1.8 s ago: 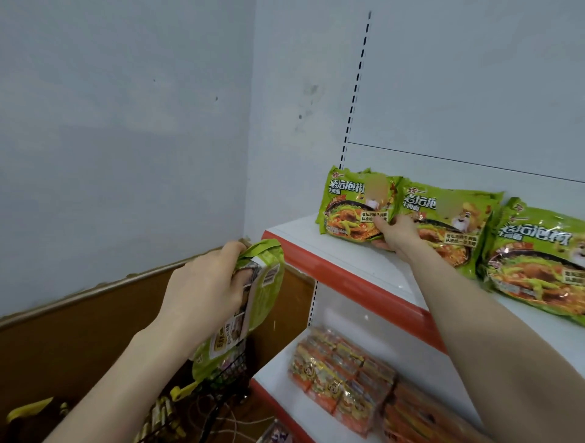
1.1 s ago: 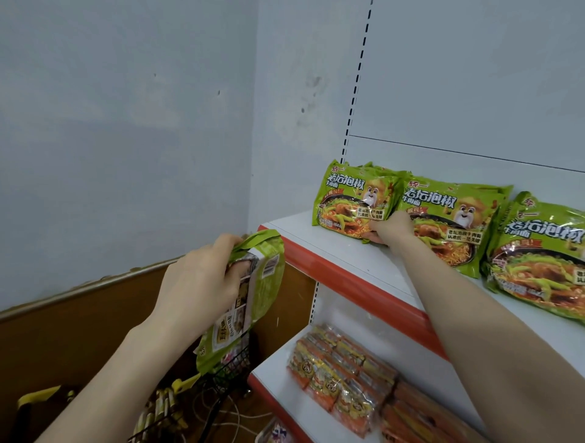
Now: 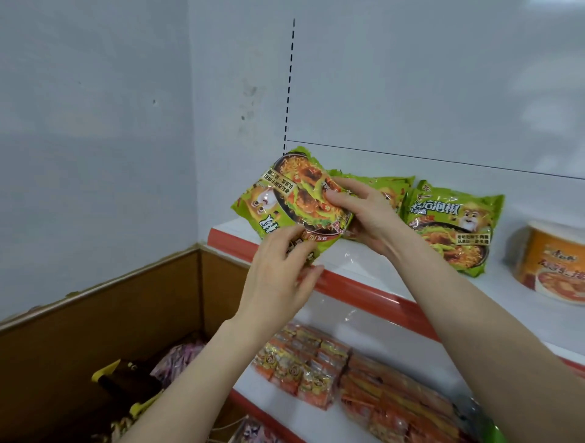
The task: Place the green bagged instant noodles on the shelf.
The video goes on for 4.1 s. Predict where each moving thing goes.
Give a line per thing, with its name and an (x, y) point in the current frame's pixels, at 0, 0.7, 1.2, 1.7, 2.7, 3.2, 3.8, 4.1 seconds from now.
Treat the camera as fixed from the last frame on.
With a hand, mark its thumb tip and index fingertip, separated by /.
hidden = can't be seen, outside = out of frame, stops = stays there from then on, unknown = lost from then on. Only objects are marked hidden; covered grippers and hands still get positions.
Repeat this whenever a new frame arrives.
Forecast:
green instant noodle bag: (294, 203) (330, 204) (391, 165) (363, 212) (362, 217) (360, 237) stops
left hand: (316, 261)/(309, 242) (320, 223)/(309, 196) (357, 280)/(342, 246) (357, 289)/(343, 262) (354, 315)/(334, 305) outside outside outside
right hand: (323, 194)/(323, 181) (357, 207)/(367, 165) (399, 183)/(403, 185) (373, 219)/(391, 227) (382, 210)/(387, 215) (212, 436)/(220, 410) outside outside

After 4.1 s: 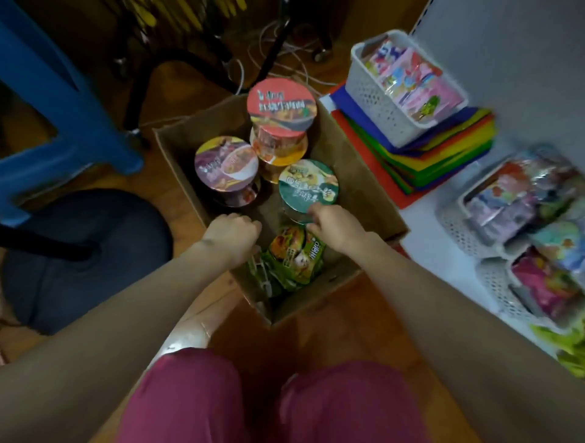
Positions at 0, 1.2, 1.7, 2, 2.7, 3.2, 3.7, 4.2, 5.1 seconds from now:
green instant noodle bag: (295, 255) (306, 258) (307, 258) (299, 259) (343, 177) hidden hidden hidden hidden
green instant noodle bag: (279, 272) (279, 272) (280, 261) (269, 251) hidden hidden hidden hidden hidden
left hand: (261, 242)/(254, 226) (252, 258)/(252, 253) (278, 236)/(274, 233) (276, 220)/(267, 220) outside unknown
right hand: (308, 223)/(310, 215) (302, 240)/(300, 243) (307, 240)/(302, 242) (304, 239)/(302, 237) (375, 176)/(376, 160) unknown

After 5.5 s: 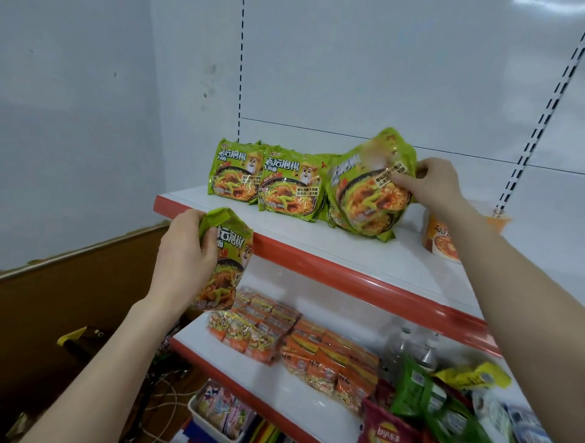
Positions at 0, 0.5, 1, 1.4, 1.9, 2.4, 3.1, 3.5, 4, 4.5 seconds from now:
green instant noodle bag: (370, 185) (366, 207) stops
green instant noodle bag: (223, 260) (222, 262) (233, 265) (249, 261) (271, 254) (274, 188) (228, 158) (225, 172) stops
left hand: (213, 222)/(210, 219) (213, 226)/(209, 222) (224, 229)/(219, 222) (238, 224)/(234, 215) (235, 207)/(238, 205) (215, 172)/(227, 187) (260, 225)/(250, 231) (261, 224)/(250, 232) (261, 225)/(252, 232) (264, 228)/(253, 220)
right hand: (388, 175)/(405, 179) (373, 222)/(383, 230) (379, 224)/(386, 235) (383, 228)/(391, 241) (320, 229)/(320, 229) (305, 191)/(314, 194) (245, 149)/(259, 161) (241, 164)/(255, 170) (243, 167)/(266, 149) (253, 162)/(271, 155)

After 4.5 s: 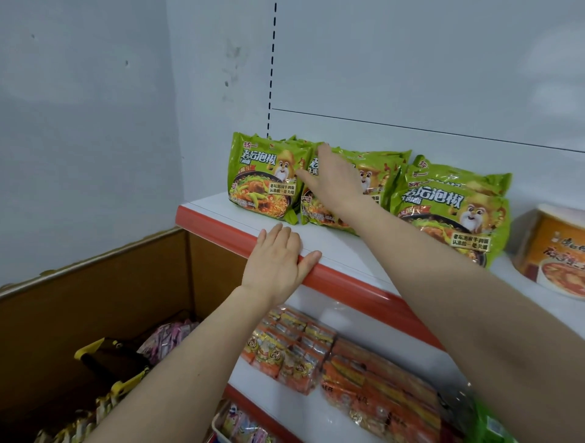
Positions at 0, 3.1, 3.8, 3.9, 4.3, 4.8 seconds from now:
left hand: (317, 250)/(298, 237) outside outside outside outside outside
right hand: (299, 165)/(319, 154) outside outside outside outside outside

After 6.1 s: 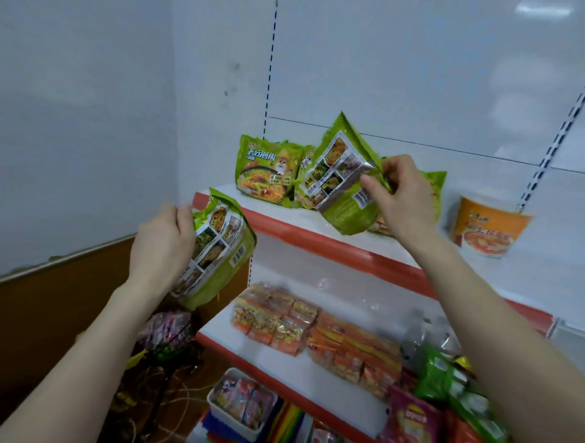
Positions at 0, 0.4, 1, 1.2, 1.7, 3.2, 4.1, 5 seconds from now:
green instant noodle bag: (343, 175) (315, 209) (329, 224) (330, 224) (324, 221) (328, 186) (350, 182) (350, 182)
green instant noodle bag: (212, 250) (228, 250) (236, 257) (234, 257) (243, 261) (258, 253) (350, 223) (415, 186)
left hand: (184, 197)/(181, 226) (231, 204)/(208, 222) (236, 210)/(219, 228) (233, 212)/(217, 230) (243, 218)/(229, 238) (253, 211)/(240, 231) (323, 208)/(291, 197) (413, 245)/(388, 235)
right hand: (362, 173)/(376, 169) (331, 228)/(332, 212) (328, 207)/(342, 213) (323, 209)/(342, 216) (328, 197)/(339, 200) (353, 172)/(371, 170) (372, 203)/(367, 191) (446, 184)/(460, 174)

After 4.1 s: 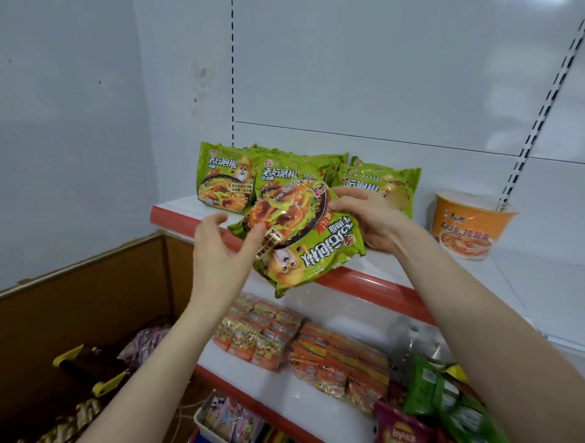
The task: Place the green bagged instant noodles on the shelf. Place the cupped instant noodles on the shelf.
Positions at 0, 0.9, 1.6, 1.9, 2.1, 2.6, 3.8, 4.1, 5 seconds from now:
green instant noodle bag: (298, 234) (377, 187) (362, 215) (360, 214) (360, 214) (357, 212) hidden hidden hidden
left hand: (260, 221)/(229, 209) (374, 254)/(351, 243) (366, 261)/(338, 268) (366, 262)/(338, 266) (366, 261)/(339, 267) (363, 266)/(338, 269) outside outside outside
right hand: (324, 210)/(319, 196) (409, 183)/(424, 171) (387, 198)/(394, 187) (364, 231)/(397, 184) (363, 240)/(376, 197) (356, 250)/(359, 233) (160, 359)/(161, 351) outside outside

